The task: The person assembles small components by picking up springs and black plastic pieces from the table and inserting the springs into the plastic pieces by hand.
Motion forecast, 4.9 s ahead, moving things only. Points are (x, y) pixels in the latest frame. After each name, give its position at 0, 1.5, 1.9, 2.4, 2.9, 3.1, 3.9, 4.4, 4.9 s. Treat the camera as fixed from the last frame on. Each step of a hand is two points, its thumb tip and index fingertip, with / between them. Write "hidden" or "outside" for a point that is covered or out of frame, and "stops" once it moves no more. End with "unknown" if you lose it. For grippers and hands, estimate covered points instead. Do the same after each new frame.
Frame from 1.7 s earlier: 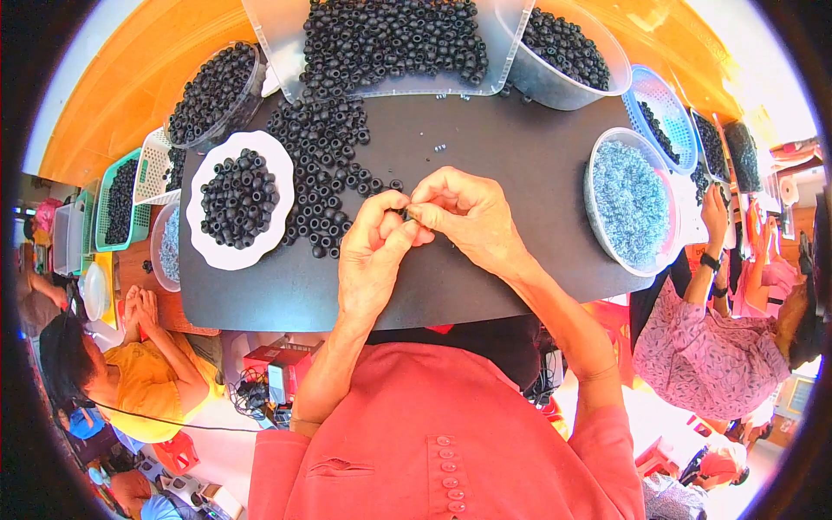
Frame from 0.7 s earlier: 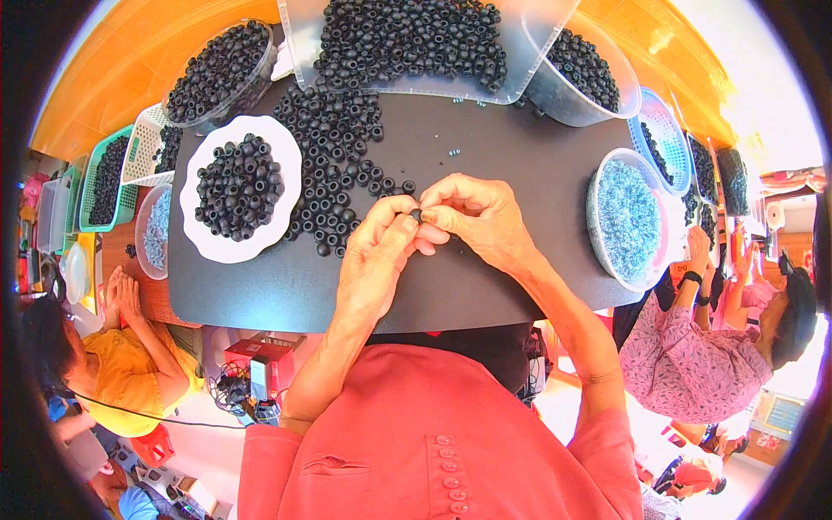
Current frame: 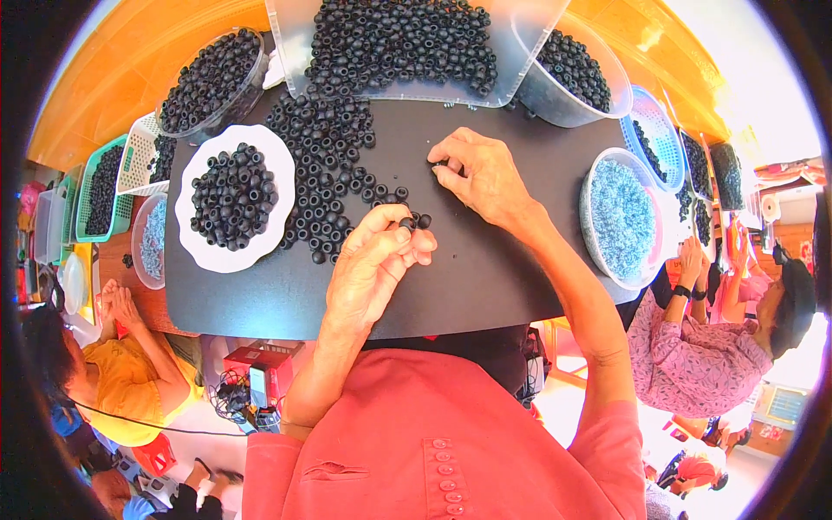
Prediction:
small black plastic plunger: hidden hidden hidden (384, 125) (425, 195) (415, 220) (423, 226) (426, 227) hidden
right hand: (447, 172)/(439, 157) (410, 150)/(402, 141) (389, 154)/(383, 143) (386, 130)/(381, 119) (432, 191)/(423, 186) (427, 218)/(416, 213) (430, 234)/(427, 223) (435, 228)/(429, 215) (431, 228)/(419, 217)

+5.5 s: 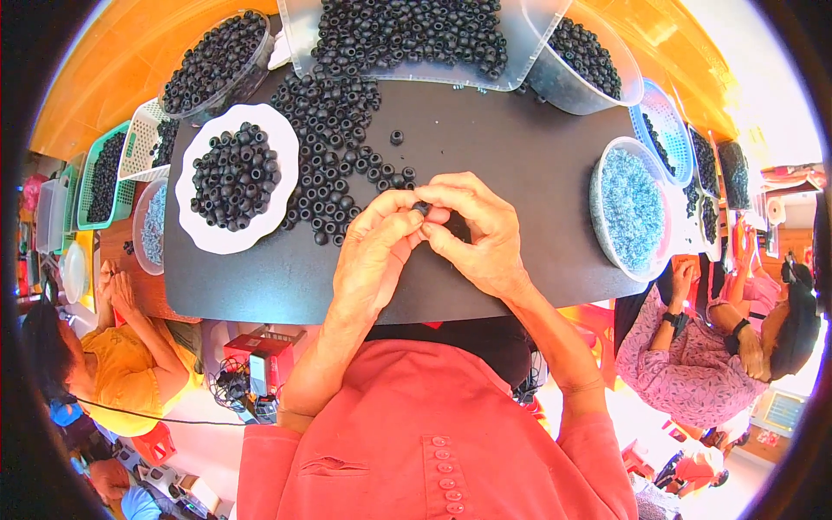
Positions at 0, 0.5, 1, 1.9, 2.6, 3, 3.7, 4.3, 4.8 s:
black plastic bead: hidden hidden hidden hidden (412, 131) (428, 193) (434, 205) (434, 216) (427, 208)
left hand: (409, 215)/(421, 198) (409, 215)/(423, 206) (411, 217)/(433, 211) (420, 220)/(439, 217) (412, 211)/(429, 206) (401, 199)/(413, 189) (429, 216)/(430, 194) (429, 226)/(435, 209) (423, 217)/(429, 204)
right hand: (429, 226)/(422, 194) (421, 224)/(417, 200) (467, 195)/(471, 171) (421, 87)/(408, 75) (422, 146)/(414, 125) (433, 208)/(430, 183) (450, 214)/(446, 195) (475, 105)/(475, 92) (450, 196)/(436, 190)

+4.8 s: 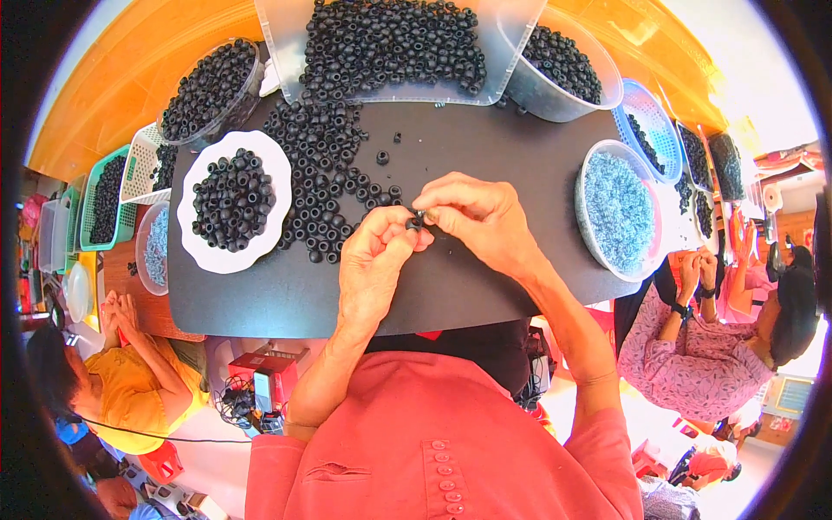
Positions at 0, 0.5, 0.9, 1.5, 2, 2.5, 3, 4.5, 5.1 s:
black plastic bead: (382, 157) (382, 157) (382, 157) (382, 157) (382, 157) (382, 157) (382, 157) (390, 155) (416, 231)
small black plastic plunger: (397, 138) (397, 138) (403, 134) (422, 223) hidden hidden hidden hidden hidden
left hand: (411, 232)/(416, 220) (410, 233)/(415, 222) (409, 232)/(414, 219) (409, 232)/(413, 219) (413, 236)/(417, 222) (412, 234)/(418, 221) (407, 237)/(418, 227) (416, 241)/(430, 240) (398, 235)/(411, 225)
right hand: (435, 211)/(421, 206) (424, 222)/(420, 221) (410, 140)/(400, 126) (432, 222)/(422, 215) (437, 227)/(423, 218) (431, 234)/(422, 212) (423, 243)/(417, 216) (400, 163)/(388, 146) (420, 244)/(416, 225)

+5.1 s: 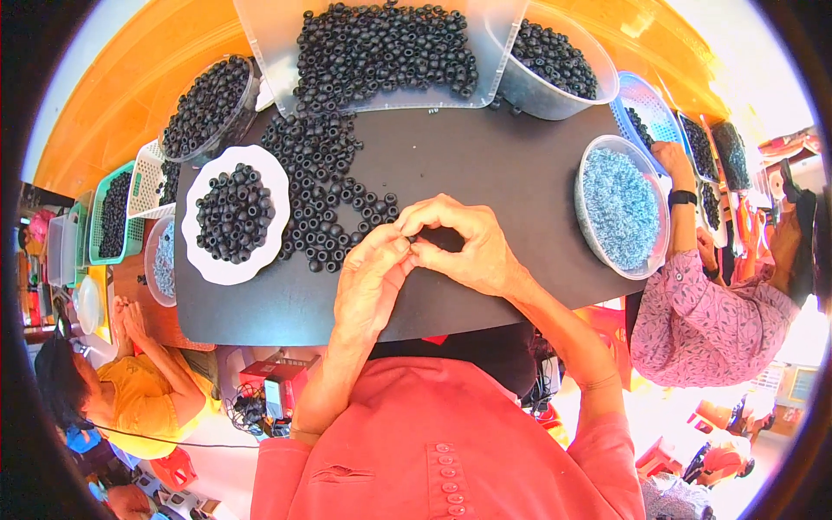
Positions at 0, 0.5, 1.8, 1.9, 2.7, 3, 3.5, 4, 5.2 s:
small black plastic plunger: hidden hidden hidden hidden (411, 208) (417, 236) (419, 234) (422, 236) hidden
left hand: (395, 242)/(407, 232) (402, 249)/(414, 233) (400, 242)/(413, 232) (402, 245)/(414, 234) (400, 243)/(410, 231) (402, 244)/(411, 232) (408, 245)/(415, 235) stops
right hand: (417, 250)/(411, 231) (441, 117)/(434, 106) (419, 224)/(412, 219) (414, 192)/(407, 185) (417, 213)/(411, 203) (426, 242)/(416, 234) (429, 237)/(420, 230) (434, 241)/(421, 230) (423, 256)/(417, 227)

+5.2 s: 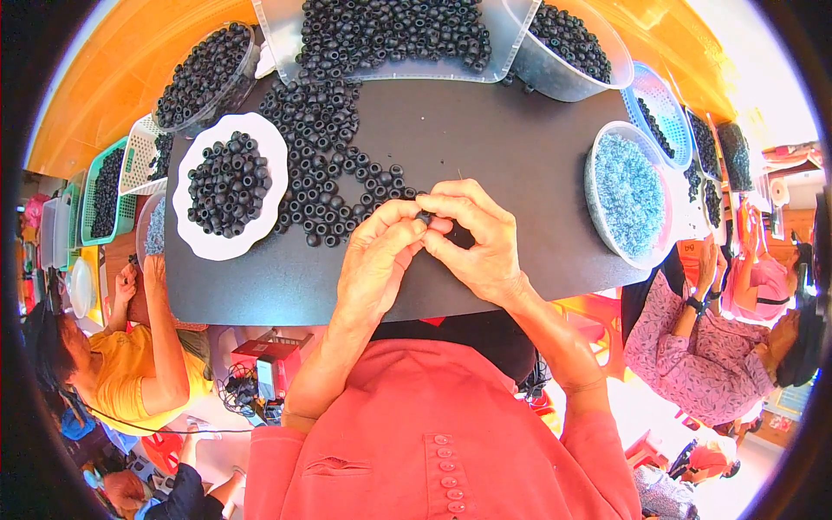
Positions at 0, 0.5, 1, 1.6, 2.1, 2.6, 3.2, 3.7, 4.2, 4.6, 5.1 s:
black plastic bead: (425, 217) (424, 215) (579, 51) hidden hidden hidden hidden hidden hidden hidden hidden
left hand: (413, 224)/(425, 211) (414, 223)/(427, 213) (441, 249)/(453, 249) (432, 237)/(447, 237) (441, 247)/(455, 247) (445, 255)/(461, 256) (441, 247)/(459, 250) (437, 240)/(452, 242) (431, 241)/(446, 242) (400, 191)/(410, 161) (408, 179)/(418, 149)
right hand: (429, 233)/(425, 202) (427, 229)/(424, 200) (572, 67)/(576, 53) (387, 106)/(376, 87) (331, 122)/(325, 108) (344, 65)/(337, 45) (358, 110)/(355, 103) (365, 160)/(354, 140) (464, 142)/(457, 129) (476, 128)/(467, 121) (472, 133)/(464, 126)

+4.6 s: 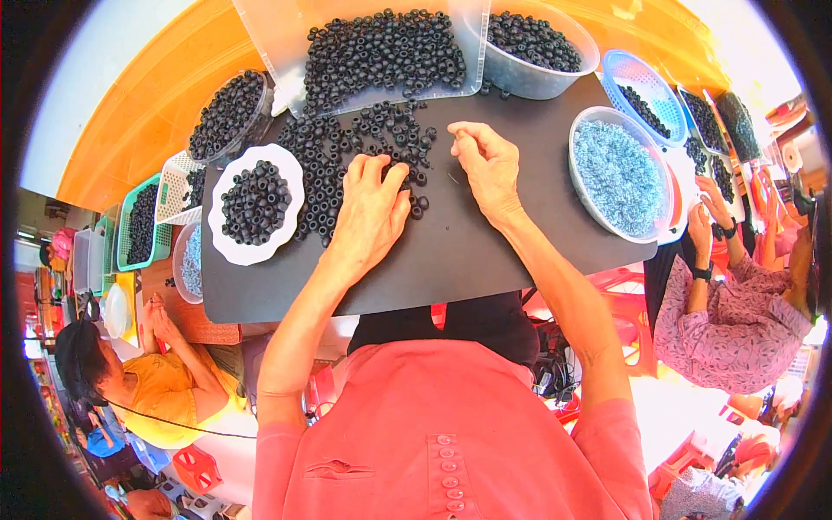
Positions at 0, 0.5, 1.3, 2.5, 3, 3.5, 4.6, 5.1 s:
black plastic bead: hidden hidden hidden hidden hidden hidden (413, 190) (399, 216)
left hand: (398, 196)/(403, 169) (406, 186)/(411, 159) (415, 253)/(424, 227) (418, 201)/(423, 188) (418, 207)/(418, 199) (425, 215)/(425, 190) (413, 205)/(411, 181) (403, 227)/(405, 216)
right hand: (459, 135)/(451, 130) (455, 139)/(448, 134) (435, 141)/(427, 128) (433, 206)/(435, 194) (437, 205)/(431, 194) (438, 210)/(439, 198) (446, 194)/(448, 185) (439, 169)/(439, 163)

